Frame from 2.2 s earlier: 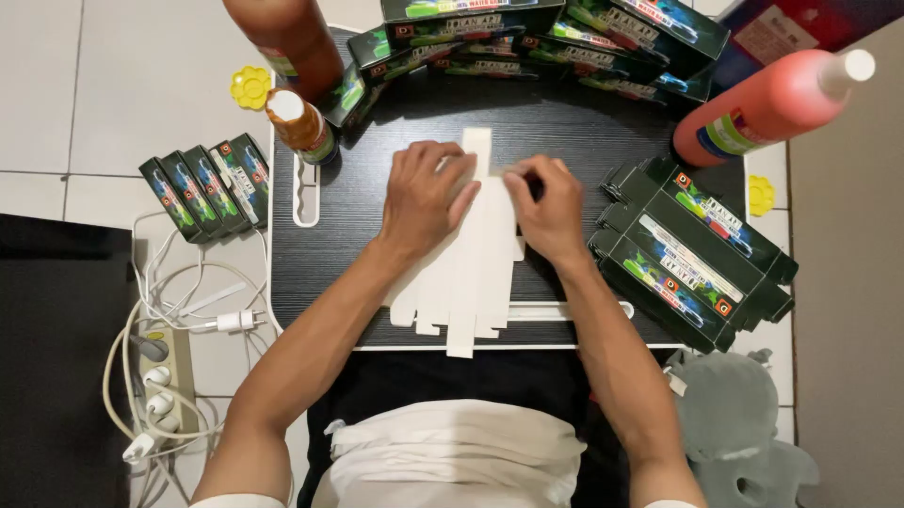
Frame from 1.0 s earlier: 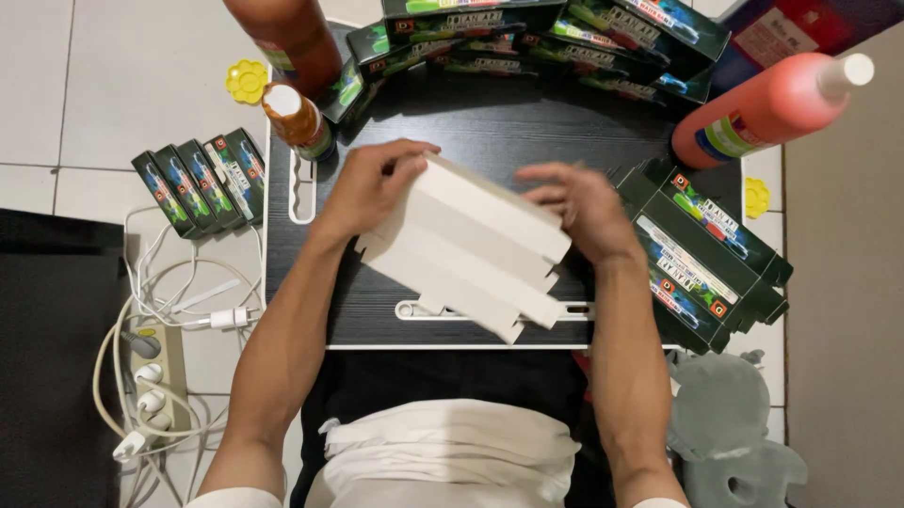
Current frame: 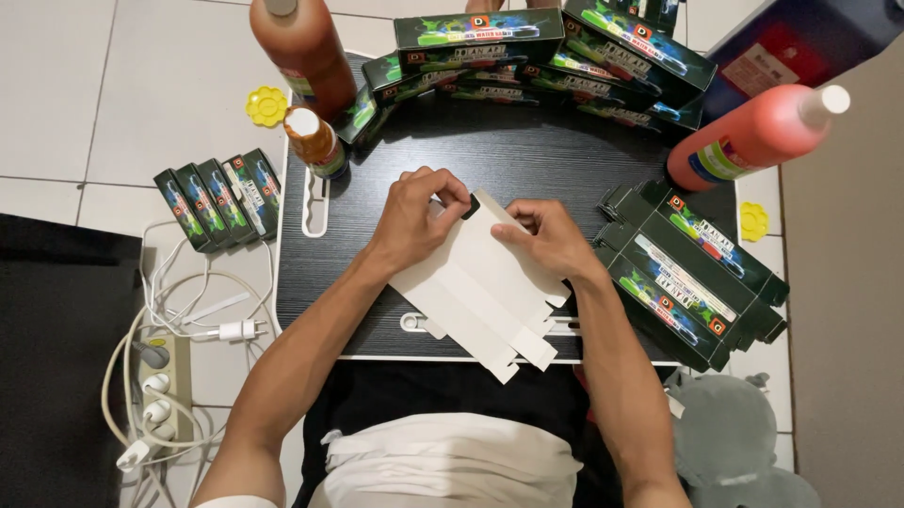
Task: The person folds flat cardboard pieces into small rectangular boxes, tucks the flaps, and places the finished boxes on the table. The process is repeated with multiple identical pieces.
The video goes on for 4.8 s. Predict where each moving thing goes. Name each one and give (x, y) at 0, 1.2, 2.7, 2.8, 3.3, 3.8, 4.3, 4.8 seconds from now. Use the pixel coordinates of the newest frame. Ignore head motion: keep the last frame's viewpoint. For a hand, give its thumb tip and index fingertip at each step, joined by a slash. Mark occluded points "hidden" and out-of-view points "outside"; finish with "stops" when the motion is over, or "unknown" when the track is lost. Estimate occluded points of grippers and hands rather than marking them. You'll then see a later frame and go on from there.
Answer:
dark green printed cardboard box with white inside: (477, 282) (472, 276) (502, 276) (502, 278) (501, 293) (496, 291) (494, 282) (495, 282)
left hand: (468, 205)/(467, 199) (481, 188)/(473, 198) (503, 203)/(494, 201) (499, 202)/(492, 185) (492, 217)/(481, 218) (493, 220)/(482, 218) (488, 198)/(481, 201) (495, 210)/(484, 204)
right hand: (493, 230)/(497, 229) (491, 222)/(492, 212) (532, 193)/(532, 178) (530, 193)/(530, 177) (504, 212)/(514, 193) (506, 216)/(513, 187) (510, 202)/(514, 179) (507, 214)/(516, 185)

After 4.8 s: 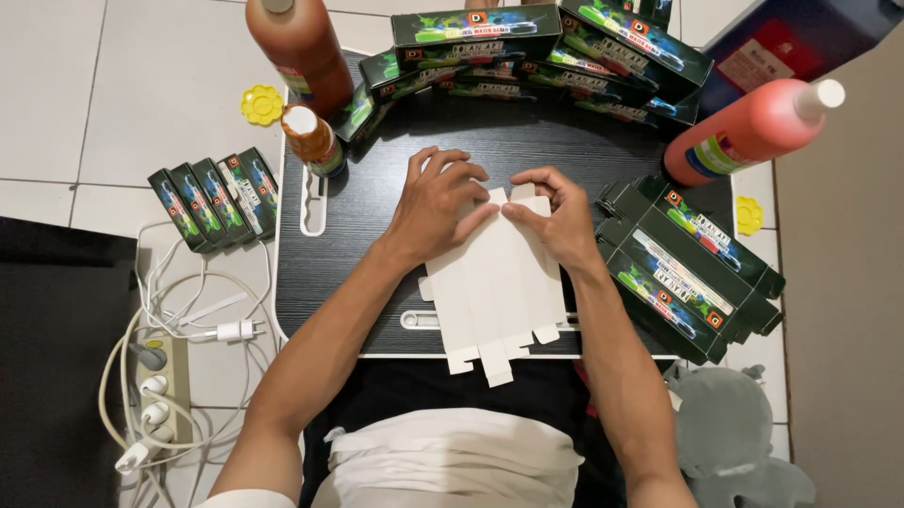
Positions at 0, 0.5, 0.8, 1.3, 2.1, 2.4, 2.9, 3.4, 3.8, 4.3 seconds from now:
left hand: (494, 207)/(483, 201) (490, 212)/(478, 213) (490, 216)/(477, 215) (490, 210)/(478, 211) (480, 200)/(473, 191) (477, 221)/(472, 216) (480, 222)/(478, 221) (475, 216)/(468, 217) (475, 210)/(470, 206) (479, 187)/(478, 158)

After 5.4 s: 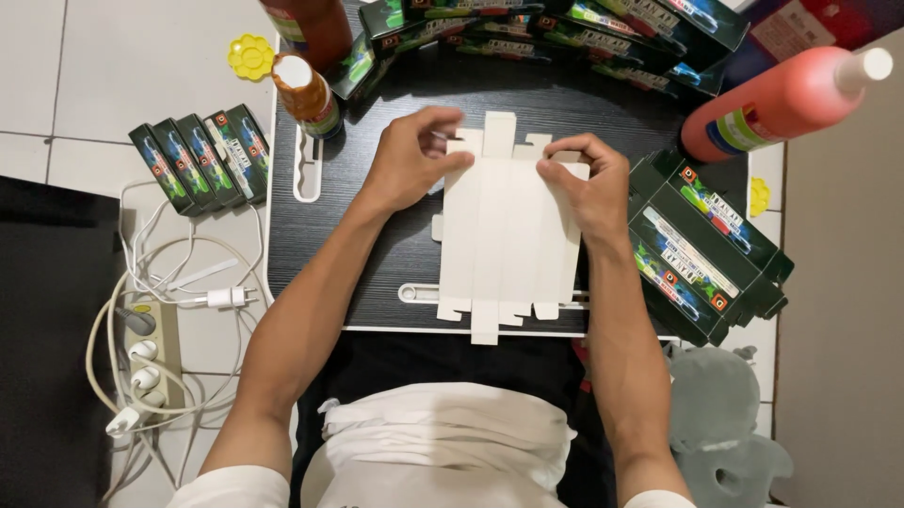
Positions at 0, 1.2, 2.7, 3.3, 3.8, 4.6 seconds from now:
dark green printed cardboard box with white inside: (508, 230) (506, 230) (505, 214) (505, 202) (499, 201) (493, 189)
left hand: (467, 161)/(456, 118) (469, 138)/(465, 121) (487, 164)/(456, 117) (482, 182)/(500, 158) (521, 206)/(512, 159) (508, 168)/(524, 172)
right hand: (534, 163)/(547, 144) (538, 160)/(548, 154) (549, 154)/(572, 135) (557, 145)/(572, 131) (538, 157)/(542, 137) (526, 163)/(537, 117)

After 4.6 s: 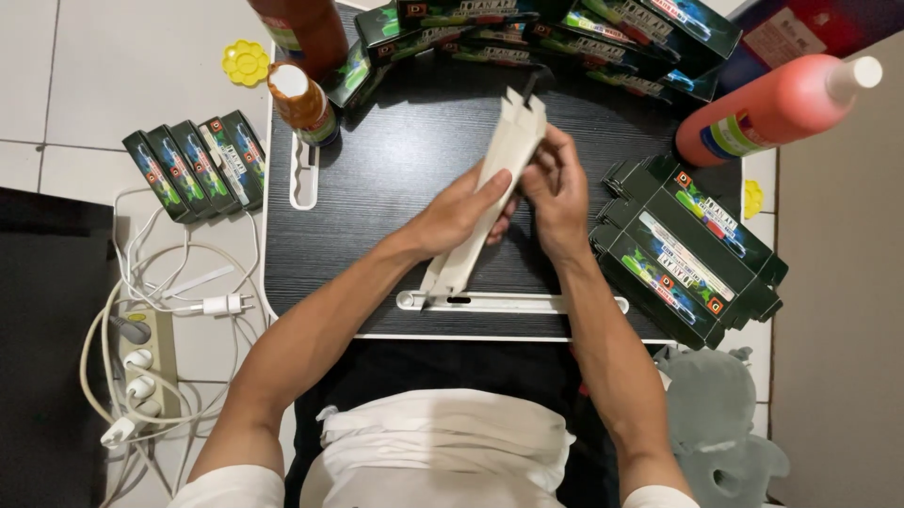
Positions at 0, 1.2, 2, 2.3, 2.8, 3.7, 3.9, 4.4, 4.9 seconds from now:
dark green printed cardboard box with white inside: (490, 195) (528, 214) (508, 209) (507, 174) (507, 176) (508, 206) (502, 202) (486, 204) (493, 214)
left hand: (506, 174)/(521, 177) (527, 235)/(521, 227) (508, 158)/(518, 203) (517, 197)/(492, 169) (508, 196)/(483, 181) (513, 187)/(493, 111) (512, 205)/(468, 117) (474, 229)/(447, 186) (485, 236)/(467, 190)
right hand: (523, 169)/(534, 123) (578, 143)/(607, 129) (556, 146)/(563, 136) (572, 141)/(579, 117) (521, 164)/(545, 135) (537, 152)/(549, 132) (543, 132)/(549, 126) (510, 200)/(487, 217) (537, 211)/(497, 230)

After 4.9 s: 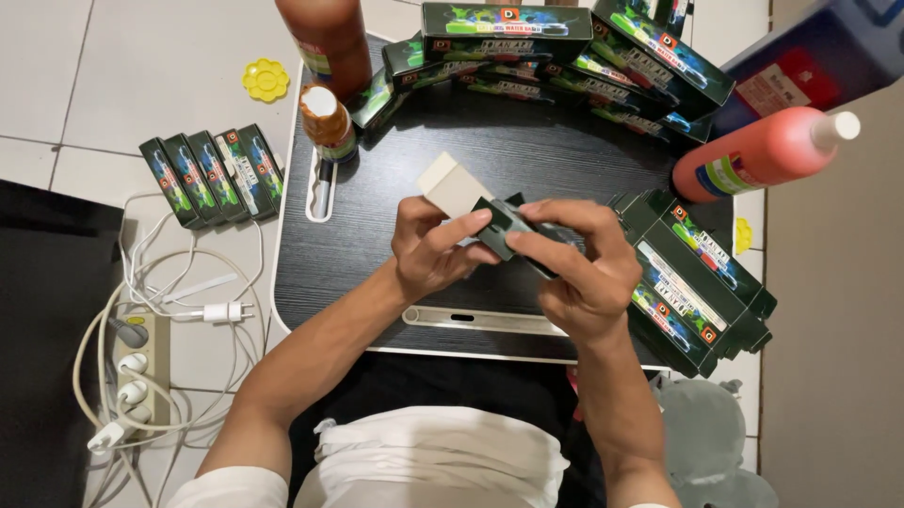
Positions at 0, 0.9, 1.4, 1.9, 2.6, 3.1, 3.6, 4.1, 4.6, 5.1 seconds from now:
dark green printed cardboard box with white inside: (506, 233) (498, 256) (498, 263) (500, 265) (526, 280) (534, 215) (551, 140) (550, 129) (565, 143) (583, 163)
left hand: (496, 254)/(482, 210) (495, 188)/(498, 172) (506, 184)/(517, 172) (503, 182)/(500, 174) (504, 227)/(498, 207) (488, 214)/(477, 188) (465, 163)/(442, 126) (480, 174)/(453, 132) (496, 199)/(472, 187) (528, 242)/(484, 201)
right hand: (549, 232)/(511, 247) (521, 188)/(511, 191) (522, 187)/(507, 182) (525, 181)/(537, 168) (527, 183)/(538, 167) (525, 160)/(545, 131) (588, 176)/(570, 185) (629, 171)/(606, 145) (596, 197)/(643, 187) (645, 150)/(659, 146)

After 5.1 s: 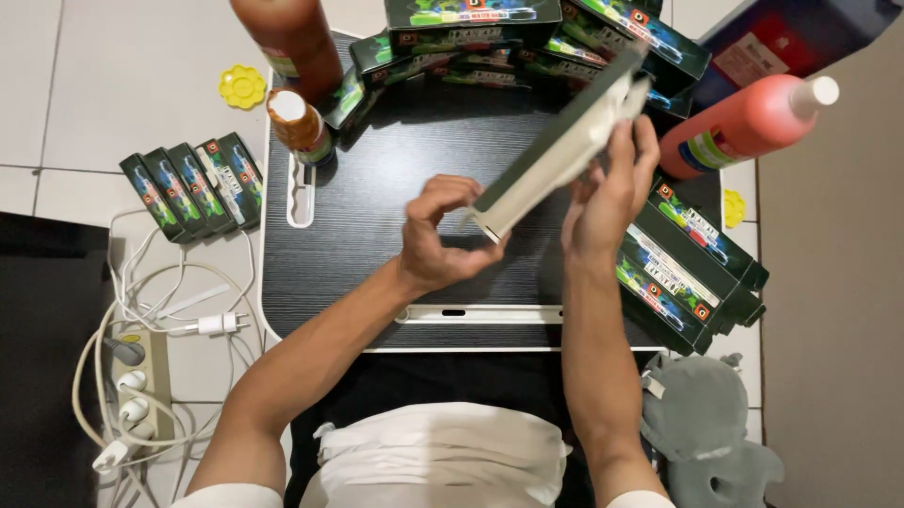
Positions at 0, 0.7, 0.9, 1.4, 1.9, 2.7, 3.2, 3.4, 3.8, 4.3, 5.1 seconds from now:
dark green printed cardboard box with white inside: (562, 148) (490, 212) (492, 211) (494, 221) (500, 221) (491, 233) (510, 224) (520, 234) (547, 173) (544, 161) (578, 132)
left hand: (512, 232)/(463, 194) (463, 208)/(468, 139) (465, 203)/(468, 146) (459, 188)/(465, 151) (474, 202)/(473, 164) (480, 228)/(449, 172) (491, 214)/(484, 167) (490, 212)/(487, 181) (484, 219)/(475, 202) (498, 232)/(493, 231) (520, 254)/(512, 241)
right hand: (625, 130)/(640, 125) (497, 170)/(491, 160) (495, 177)/(489, 174) (509, 189)/(494, 195) (510, 184)/(495, 193) (482, 214)/(483, 204) (501, 191)/(500, 194) (521, 195)/(511, 187) (516, 242)/(502, 255) (515, 231)/(530, 231) (525, 225)/(521, 238)

